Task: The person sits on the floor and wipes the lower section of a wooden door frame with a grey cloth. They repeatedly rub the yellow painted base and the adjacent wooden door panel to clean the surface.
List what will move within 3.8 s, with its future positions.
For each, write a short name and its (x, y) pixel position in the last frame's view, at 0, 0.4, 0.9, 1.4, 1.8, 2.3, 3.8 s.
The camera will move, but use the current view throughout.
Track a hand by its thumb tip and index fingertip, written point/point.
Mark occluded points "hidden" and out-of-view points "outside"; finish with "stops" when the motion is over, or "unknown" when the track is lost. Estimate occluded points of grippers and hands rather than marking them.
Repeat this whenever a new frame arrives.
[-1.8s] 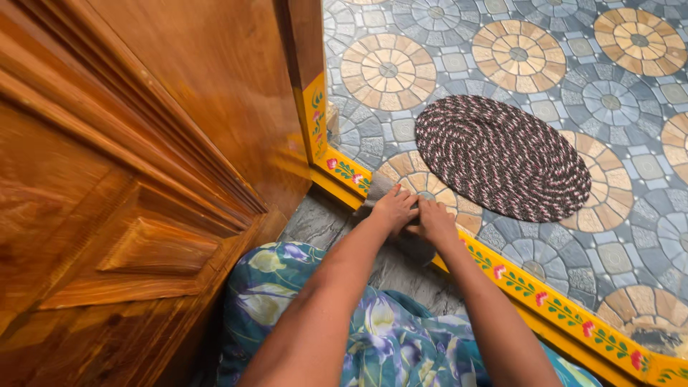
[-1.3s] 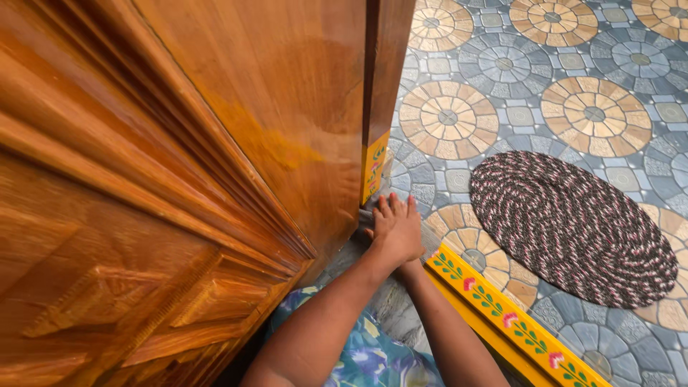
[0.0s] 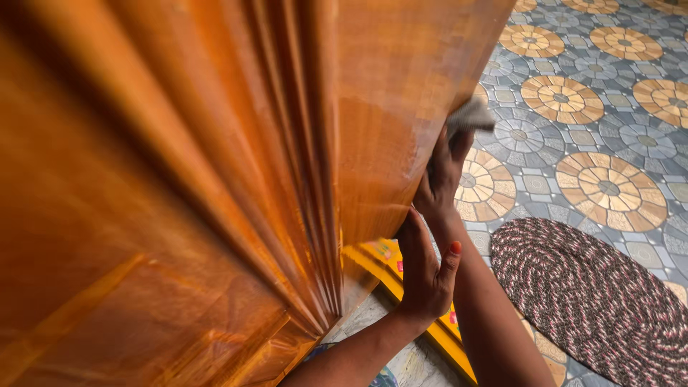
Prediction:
grey cloth: (469, 116) (448, 169) (429, 215) (416, 248) (441, 292) outside outside
left hand: (458, 251)/(411, 209) (467, 254)/(414, 210) (473, 250)/(412, 203) (487, 260)/(430, 217) (470, 307)/(443, 262) outside/(482, 360) outside
right hand: (424, 155)/(443, 126) (418, 190)/(439, 169) (412, 227)/(427, 215) (402, 245)/(414, 234) (431, 299)/(442, 291) outside outside

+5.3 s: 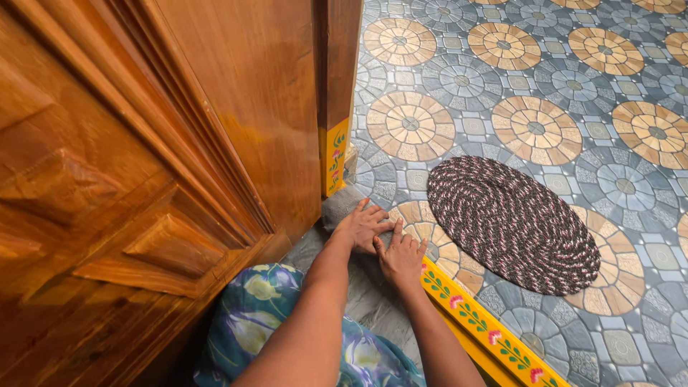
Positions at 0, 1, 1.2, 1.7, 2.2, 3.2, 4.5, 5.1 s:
grey cloth: (360, 220) (423, 280) (470, 335) (473, 349) (414, 277) (529, 366) outside outside
left hand: (382, 251)/(394, 222) (449, 321)/(458, 288) (510, 384)/(513, 338) (445, 277)/(449, 251) (413, 246)/(413, 224) (411, 241)/(408, 236) (422, 259)/(417, 254) (443, 277)/(442, 270)
right hand: (374, 240)/(403, 219) (442, 302)/(461, 292) (490, 354)/(513, 337) (463, 352)/(479, 312) (391, 272)/(402, 253) (507, 371)/(527, 333) outside outside

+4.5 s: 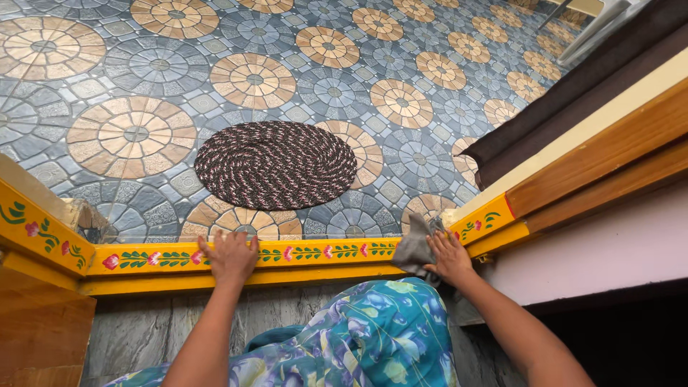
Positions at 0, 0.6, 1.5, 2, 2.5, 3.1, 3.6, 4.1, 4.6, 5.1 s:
grey cloth: (421, 250) (494, 211) (346, 243) (281, 248) (260, 273) (265, 276) (253, 270) (252, 266) (257, 273) (155, 268)
left hand: (250, 238)/(243, 238) (276, 238)/(272, 234) (276, 230)/(273, 226) (252, 231)/(243, 218) (277, 290)/(256, 261) (295, 336)/(287, 299) (304, 326)/(299, 298) (289, 286)/(273, 259) (307, 275)/(288, 244) (200, 245)/(184, 242)
right hand: (425, 267)/(429, 234) (494, 235)/(485, 197) (344, 260)/(326, 248) (259, 268)/(259, 238) (302, 274)/(303, 246) (299, 278)/(293, 256) (294, 279)/(293, 256) (286, 274)/(285, 254) (303, 242)/(311, 244) (310, 238)/(316, 241)

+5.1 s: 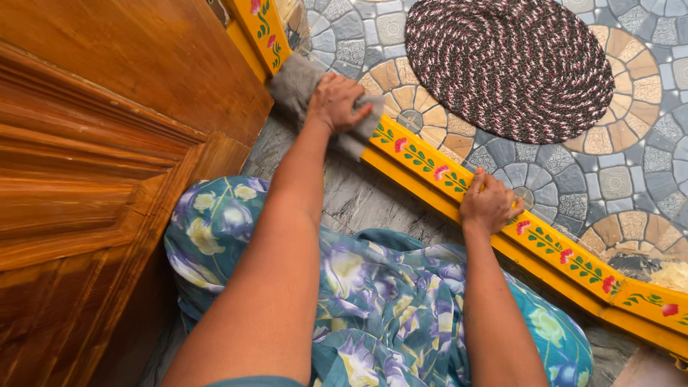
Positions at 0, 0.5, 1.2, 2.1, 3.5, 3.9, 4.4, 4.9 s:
grey cloth: (325, 103) (329, 104) (415, 175) (327, 104) (337, 114) (353, 127) (465, 207) (440, 179)
left hand: (370, 105)/(358, 94) (379, 111)/(366, 103) (463, 187)/(453, 168) (375, 105)/(363, 98) (368, 108)/(359, 96) (381, 119)/(372, 107) (491, 213)/(484, 178) (413, 201)/(444, 149)
right hand: (478, 168)/(481, 176) (484, 168)/(482, 178) (521, 191)/(501, 190) (497, 180)/(492, 189) (376, 140)/(395, 118) (388, 149)/(407, 126) (493, 237)/(530, 190) (440, 222)/(456, 158)

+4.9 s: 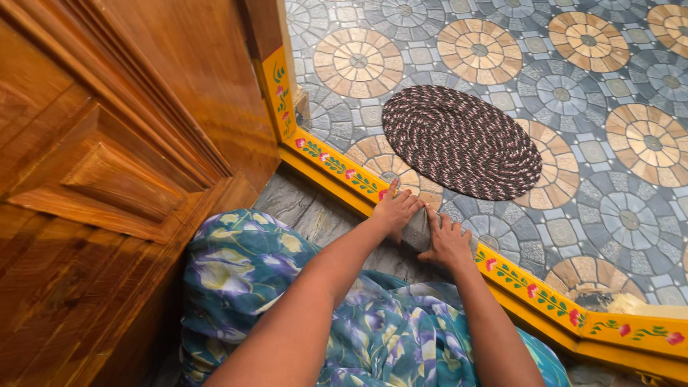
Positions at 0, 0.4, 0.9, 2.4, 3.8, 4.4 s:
grey cloth: (417, 224) (360, 182) (325, 159) (519, 302) (491, 285) (514, 303)
left hand: (395, 243)/(419, 199) (335, 193)/(362, 156) (316, 165)/(330, 136) (501, 303)/(518, 274) (457, 294)/(483, 250) (507, 296)/(515, 273)
right hand: (419, 261)/(429, 206) (355, 210)/(371, 160) (314, 180)/(335, 137) (505, 329)/(528, 283) (491, 324)/(501, 262) (505, 325)/(525, 282)

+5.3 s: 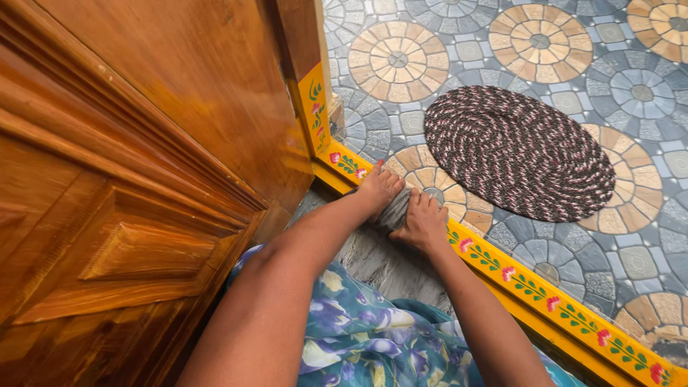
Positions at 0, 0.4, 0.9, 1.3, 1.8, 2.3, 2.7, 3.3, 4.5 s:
grey cloth: (396, 207) (367, 179) (382, 195) (452, 245) (433, 243) (391, 193) (347, 172) (449, 246) (459, 254)
left hand: (371, 219)/(401, 179) (349, 190)/(376, 153) (372, 178)/(381, 163) (421, 259)/(445, 208) (402, 279)/(410, 222) (460, 216)/(431, 172) (460, 188)/(434, 148) (438, 236)/(435, 195) (451, 272)/(449, 222)
right hand: (392, 238)/(417, 190) (355, 201)/(380, 158) (379, 228)/(402, 178) (451, 282)/(471, 229) (442, 289)/(441, 238) (392, 205)/(392, 175) (331, 169)/(348, 140) (425, 238)/(437, 214) (443, 254)/(460, 231)

